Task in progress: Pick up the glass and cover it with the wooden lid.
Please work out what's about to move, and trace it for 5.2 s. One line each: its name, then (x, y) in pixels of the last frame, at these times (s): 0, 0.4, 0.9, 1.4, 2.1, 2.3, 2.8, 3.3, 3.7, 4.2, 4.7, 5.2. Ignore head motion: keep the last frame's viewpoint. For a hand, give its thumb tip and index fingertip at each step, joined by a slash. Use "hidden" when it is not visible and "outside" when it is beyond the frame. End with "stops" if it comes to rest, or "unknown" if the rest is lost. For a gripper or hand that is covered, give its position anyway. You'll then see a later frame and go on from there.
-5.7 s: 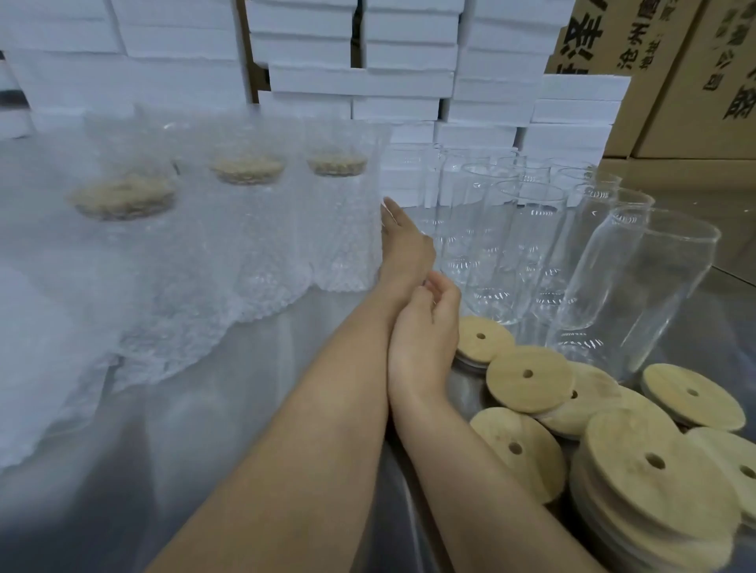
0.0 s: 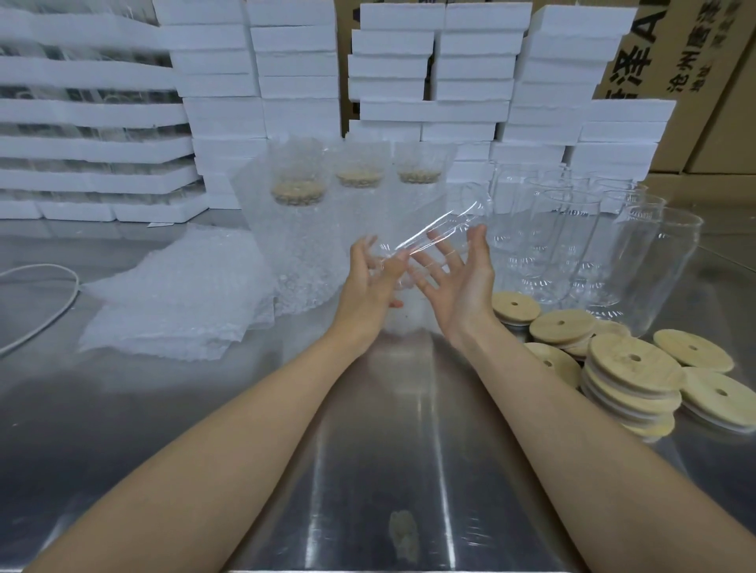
clear drinking glass: (430, 229) (422, 240) (390, 252) (389, 252) (390, 253) (390, 253) (423, 268) (434, 274) (430, 273) (430, 275) (425, 277) (452, 268)
round wooden lid: (515, 306) (515, 306) (515, 306) (436, 295) (457, 253) (466, 240) (458, 188) (436, 207) (431, 209) (433, 213) (424, 213) (459, 209)
bubble wrap bag: (183, 289) (183, 289) (183, 289) (183, 289) (183, 289) (183, 289) (183, 289) (183, 289) (183, 289) (178, 298) (185, 297) (341, 342)
left hand: (406, 249)/(393, 244) (435, 283)/(386, 238) (417, 282)/(366, 249) (414, 281)/(363, 250) (416, 282)/(365, 250) (417, 283)/(366, 250) (448, 306)/(409, 258) (458, 314)/(421, 260) (317, 225)/(309, 193) (208, 250)/(203, 262) (232, 261)/(233, 260) (388, 269)/(367, 293)
right hand: (472, 226)/(455, 221) (411, 233)/(452, 202) (468, 281)/(454, 267) (426, 301)/(434, 282) (473, 232)/(445, 242) (473, 220)/(470, 222) (430, 209)/(473, 180) (409, 231)/(437, 205) (406, 230)/(436, 202) (410, 237)/(448, 200) (408, 238)/(445, 199) (432, 230)/(478, 193)

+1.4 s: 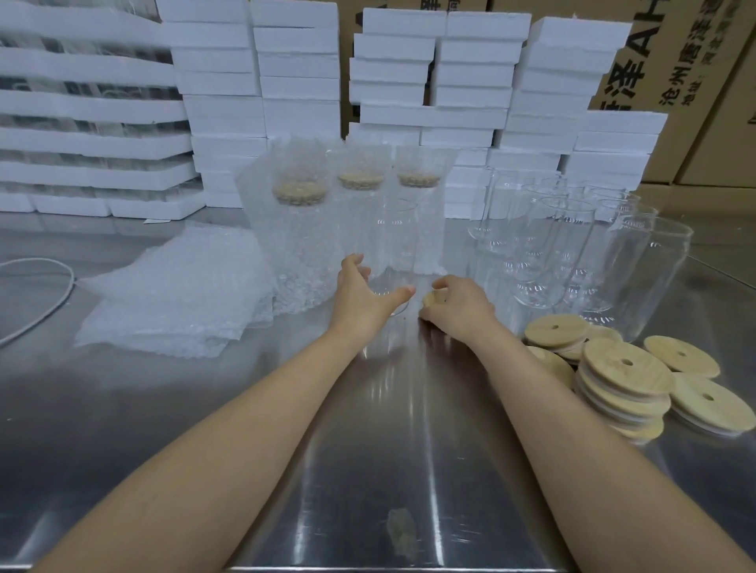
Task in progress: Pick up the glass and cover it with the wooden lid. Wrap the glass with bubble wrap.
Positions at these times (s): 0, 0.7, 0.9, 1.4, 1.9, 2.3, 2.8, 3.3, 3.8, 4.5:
clear drinking glass: (387, 254) (388, 255) (389, 256) (421, 271) (432, 277) (428, 276) (429, 278) (424, 279) (450, 271) (478, 249)
round wooden lid: (435, 298) (457, 256) (467, 244) (464, 194) (441, 212) (436, 213) (438, 217) (429, 217) (462, 214) (540, 209)
bubble wrap bag: (180, 287) (180, 287) (180, 287) (180, 287) (180, 287) (180, 287) (177, 295) (185, 294) (340, 342) (323, 334)
left hand: (412, 283)/(362, 251) (414, 284)/(364, 251) (415, 285)/(365, 252) (445, 309)/(408, 260) (455, 316)/(419, 263) (319, 226)/(313, 194) (208, 248)/(202, 260) (232, 260)/(233, 259) (387, 271)/(366, 294) (392, 307)/(386, 319)
right hand: (424, 303)/(431, 284) (471, 237)/(443, 246) (472, 225)/(468, 227) (431, 213)/(474, 186) (409, 234)/(437, 209) (406, 233)/(436, 206) (410, 239)/(448, 205) (408, 241)/(445, 203) (431, 233)/(477, 199) (508, 204)/(540, 212)

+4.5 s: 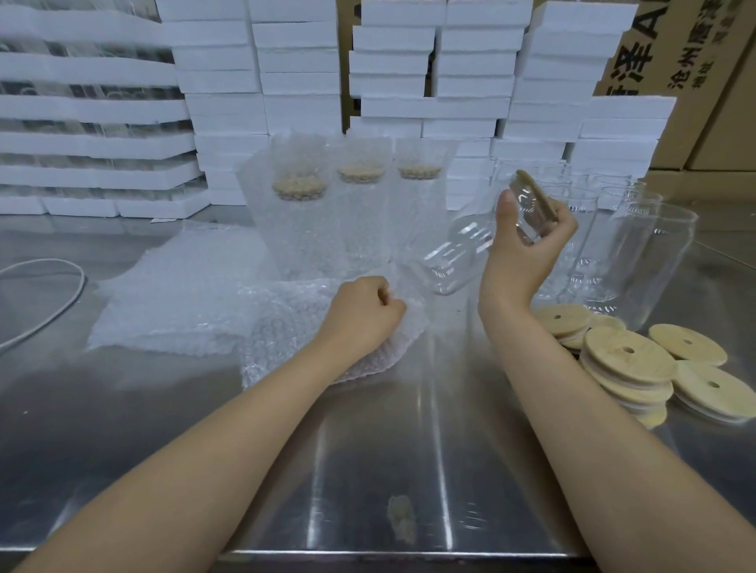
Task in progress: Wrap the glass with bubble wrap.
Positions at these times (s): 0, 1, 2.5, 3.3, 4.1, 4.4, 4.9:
clear drinking glass: (478, 240) (392, 274) (363, 249) (416, 271) (418, 257) (425, 245) (411, 267)
round wooden lid: (535, 196) (452, 241) (392, 196) (418, 212) (429, 197) (438, 184) (417, 208)
bubble wrap bag: (325, 327) (334, 300) (368, 252) (418, 265) (416, 251) (423, 235) (408, 260)
left hand: (394, 300)/(387, 312) (429, 291)/(422, 226) (416, 250)/(323, 169) (395, 219)/(389, 184) (343, 255)/(362, 256) (372, 297)/(381, 305) (375, 216)/(396, 239)
right hand: (507, 193)/(540, 201) (428, 225)/(450, 250) (418, 220)/(436, 210) (443, 214)/(434, 196) (409, 245)/(440, 196) (423, 232)/(445, 188) (405, 248)/(418, 213)

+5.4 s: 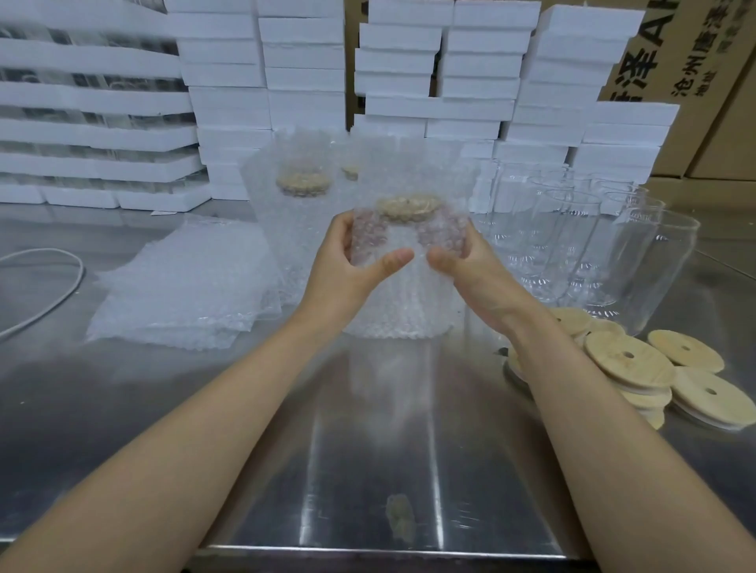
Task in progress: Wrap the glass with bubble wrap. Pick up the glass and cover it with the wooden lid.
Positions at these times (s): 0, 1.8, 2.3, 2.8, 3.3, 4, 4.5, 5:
clear drinking glass: (406, 265) (422, 226) stops
round wooden lid: (409, 208) (424, 179) stops
bubble wrap bag: (406, 258) (422, 217) stops
clear drinking glass: (553, 246) (553, 246) (514, 250) (485, 253) (412, 262) (415, 271) (424, 245) (443, 242)
right hand: (407, 261)/(421, 216) (459, 243)/(469, 211) (486, 229)/(511, 192) (526, 231)/(555, 193) (437, 260)/(420, 263) (429, 243)/(405, 247) (480, 204)/(423, 216) (508, 201)/(447, 216)

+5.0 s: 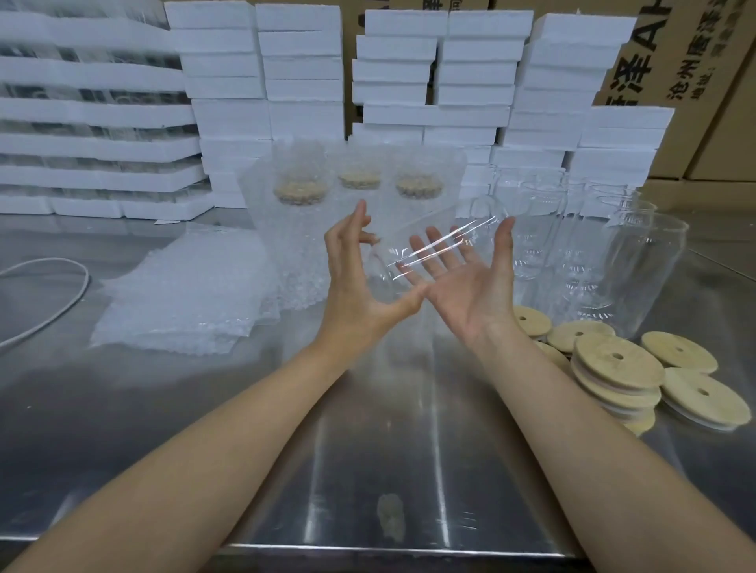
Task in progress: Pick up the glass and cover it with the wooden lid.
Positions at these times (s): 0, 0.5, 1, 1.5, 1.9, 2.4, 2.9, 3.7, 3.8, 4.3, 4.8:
clear drinking glass: (435, 247) (410, 264) (416, 268) (426, 239) (430, 246) (423, 247) (381, 257) (369, 254) (367, 255) (370, 256) (377, 257)
round wooden lid: (530, 321) (530, 321) (530, 321) (530, 321) (530, 321) (530, 321) (530, 321) (420, 291) (424, 281) (425, 233) (430, 226)
left hand: (428, 286)/(367, 202) (439, 296)/(379, 204) (444, 313)/(405, 212) (422, 286)/(382, 218) (381, 247)/(414, 276) (434, 292)/(391, 241) (410, 280)/(376, 245) (386, 271)/(349, 239) (380, 271)/(346, 239) (389, 271)/(350, 241) (397, 275)/(358, 240)
right hand: (497, 206)/(440, 221) (457, 242)/(417, 266) (420, 252)/(372, 270) (471, 229)/(459, 222) (470, 227)/(435, 224) (439, 229)/(452, 216) (452, 263)/(456, 248) (414, 290)/(423, 293) (427, 270)/(427, 282) (441, 227)/(423, 235) (449, 224)/(424, 227)

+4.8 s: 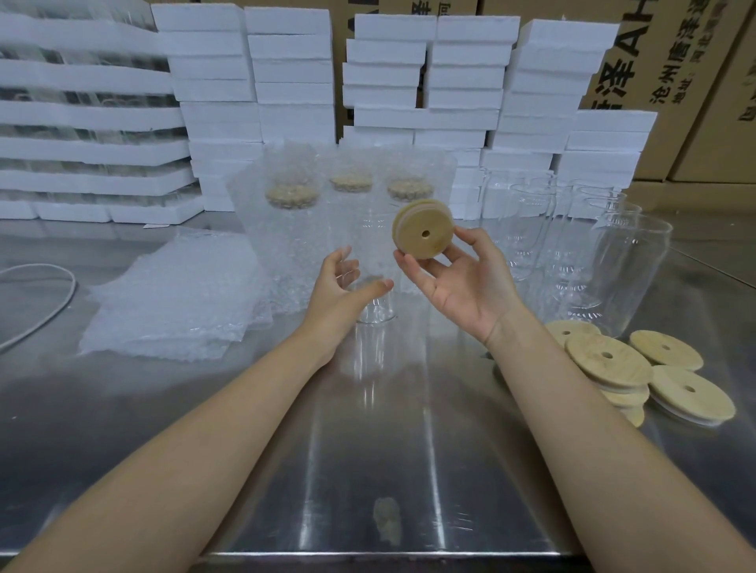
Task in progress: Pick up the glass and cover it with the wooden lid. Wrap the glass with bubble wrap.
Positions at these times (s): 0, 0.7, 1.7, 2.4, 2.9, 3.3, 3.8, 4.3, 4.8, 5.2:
clear drinking glass: (370, 260) (372, 262) (437, 295) (412, 274) (410, 272) (411, 271) (424, 271) (452, 259) (417, 270) (421, 278)
round wooden lid: (423, 229) (430, 252) (441, 224) (406, 217) (401, 217) (404, 218) (424, 218) (475, 213) (462, 236) (485, 250)
bubble wrap bag: (176, 293) (176, 293) (176, 293) (176, 293) (175, 297) (182, 298) (290, 343) (322, 342) (323, 339) (342, 323)
left hand: (390, 278)/(351, 243) (394, 279)/(353, 243) (447, 324)/(426, 264) (401, 289)/(383, 256) (211, 281)/(204, 278) (193, 275)/(197, 272) (380, 327)/(331, 336) (360, 292)/(360, 297) (350, 295)/(360, 302) (401, 296)/(389, 256)
right hand: (441, 228)/(417, 230) (428, 234)/(433, 205) (468, 195)/(449, 216) (390, 264)/(432, 204) (389, 264)/(446, 201) (390, 263)/(443, 201) (405, 260)/(460, 203) (434, 244)/(503, 212) (422, 244)/(473, 248) (456, 233)/(493, 260)

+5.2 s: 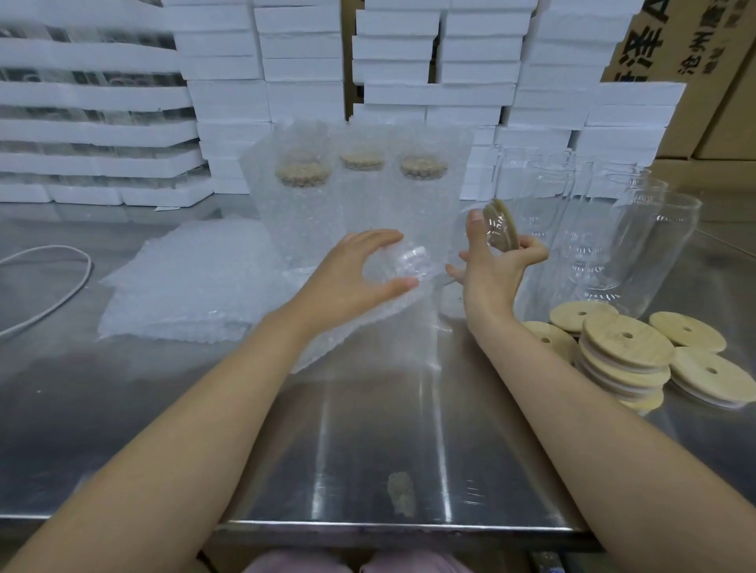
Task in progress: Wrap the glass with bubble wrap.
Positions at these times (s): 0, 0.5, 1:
clear drinking glass: (433, 258) (400, 269) (420, 241)
round wooden lid: (502, 226) (462, 237) (489, 209)
bubble wrap bag: (354, 301) (330, 286) (388, 261)
left hand: (413, 276)/(401, 235) (432, 272)/(453, 215) (407, 289)/(391, 202)
right hand: (470, 211)/(508, 239) (437, 219)/(459, 248) (461, 191)/(488, 223)

